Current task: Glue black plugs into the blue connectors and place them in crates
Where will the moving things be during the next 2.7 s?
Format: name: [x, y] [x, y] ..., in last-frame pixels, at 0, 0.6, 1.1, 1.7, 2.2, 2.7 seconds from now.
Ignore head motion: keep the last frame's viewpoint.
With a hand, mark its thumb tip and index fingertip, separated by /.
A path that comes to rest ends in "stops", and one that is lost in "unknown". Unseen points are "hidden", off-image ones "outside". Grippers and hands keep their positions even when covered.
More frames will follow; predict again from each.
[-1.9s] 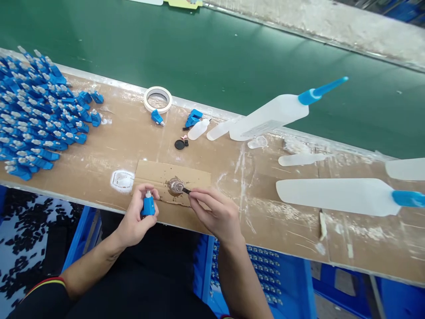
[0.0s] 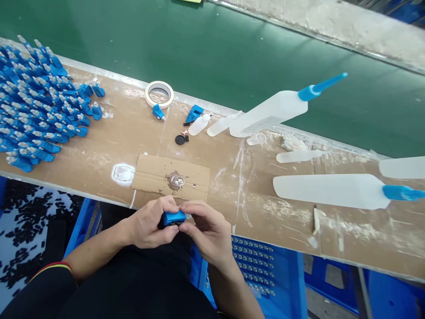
blue connector with white tip: [175, 218] [180, 221] [221, 257] hidden hidden hidden
left hand: [176, 227]/[180, 214] [180, 227]/[189, 219] [200, 259]/[232, 261] [187, 240]/[203, 231] [188, 243]/[202, 236] [120, 177]/[119, 187]
right hand: [180, 222]/[181, 212] [195, 224]/[190, 215] [239, 267]/[229, 264] [226, 274]/[231, 278] [218, 274]/[224, 276] [264, 228]/[260, 239]

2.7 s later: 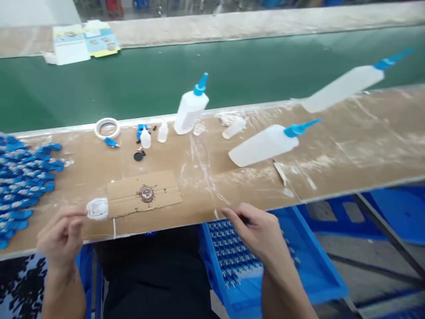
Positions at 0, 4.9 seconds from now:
left hand: [83, 218]/[86, 227] [73, 196]/[56, 180]

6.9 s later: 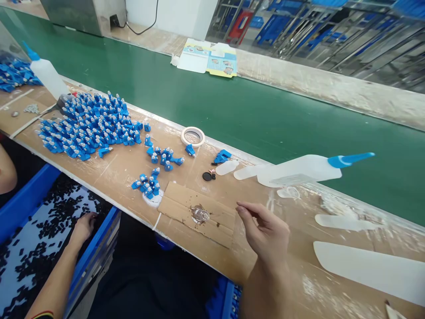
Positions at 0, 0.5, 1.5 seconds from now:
right hand: [239, 207]/[235, 206] [239, 230]/[236, 227] [92, 221]/[91, 211]

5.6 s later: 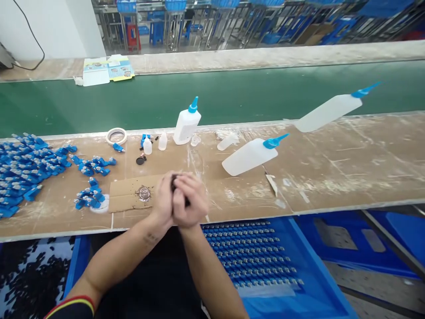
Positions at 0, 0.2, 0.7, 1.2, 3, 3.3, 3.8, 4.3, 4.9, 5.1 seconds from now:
handful of black plugs: [175, 186] [200, 165] [191, 158] [192, 165] [170, 171] stops
blue connector with white tip: hidden hidden hidden hidden [83, 207] [88, 206] [83, 207] [126, 246] [128, 228] [125, 219]
small black plug: hidden hidden hidden hidden hidden hidden [172, 177] [129, 229] [140, 214] [148, 192]
left hand: [182, 167]/[186, 173] [194, 159]/[200, 162] [188, 156]/[190, 154] unknown
right hand: [176, 189]/[169, 181] [203, 166]/[197, 163] [194, 159]/[189, 158] [202, 155]/[196, 154] [176, 157]/[178, 157] [182, 158]/[178, 159] [170, 180]/[171, 175] [129, 233]/[132, 226] [142, 215]/[142, 215] [152, 196]/[148, 196]

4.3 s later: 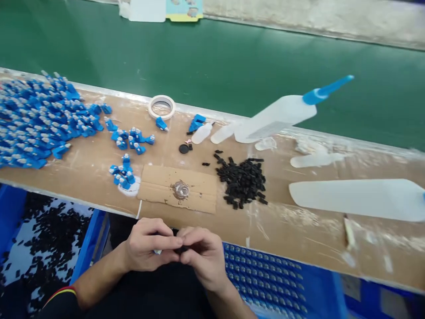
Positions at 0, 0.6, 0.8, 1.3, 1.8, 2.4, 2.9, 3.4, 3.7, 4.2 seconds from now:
blue connector with white tip: [158, 251] [155, 220] [152, 209] [161, 204] [179, 210] [173, 215] [176, 211] [169, 209] [170, 213] [174, 211]
small black plug: [178, 249] [182, 222] [193, 194] [186, 190] [186, 213] [193, 219] [201, 226] [180, 211] [177, 212] [179, 215]
left hand: [179, 259]/[187, 243] [172, 224]/[173, 216] [156, 216]/[155, 199] [158, 208]/[160, 199] [175, 212]/[183, 205] [175, 223]/[181, 211] [171, 220]/[173, 212] [173, 217]/[168, 199] [174, 221]/[173, 205] [175, 218]/[174, 207]
right hand: [179, 257]/[180, 244] [185, 224]/[186, 224] [197, 200]/[193, 199] [194, 197]/[188, 196] [190, 215]/[185, 216] [184, 226]/[177, 225] [197, 226]/[198, 226] [181, 216]/[182, 215] [179, 217]/[178, 217] [179, 219]/[180, 223]

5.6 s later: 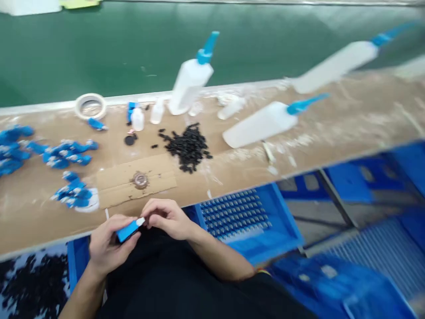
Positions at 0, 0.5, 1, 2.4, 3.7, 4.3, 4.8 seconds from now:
blue connector with white tip: [129, 229] [189, 238] hidden hidden hidden hidden hidden
blue connector with white tip: hidden hidden hidden [64, 193] [70, 233] [125, 227] [114, 225]
small black plug: hidden hidden hidden [194, 167] [165, 205] [152, 192] [143, 183]
left hand: [139, 232]/[137, 222] [180, 236]/[203, 236] [189, 238]/[200, 221] [85, 206]/[71, 191] [54, 233]/[65, 223] [138, 220]/[142, 219] [121, 220]/[128, 201]
right hand: [149, 223]/[143, 220] [198, 238]/[188, 233] [255, 243]/[254, 246] [198, 168]/[196, 167] [165, 208]/[165, 207] [141, 224]/[133, 228] [147, 186]/[143, 181]

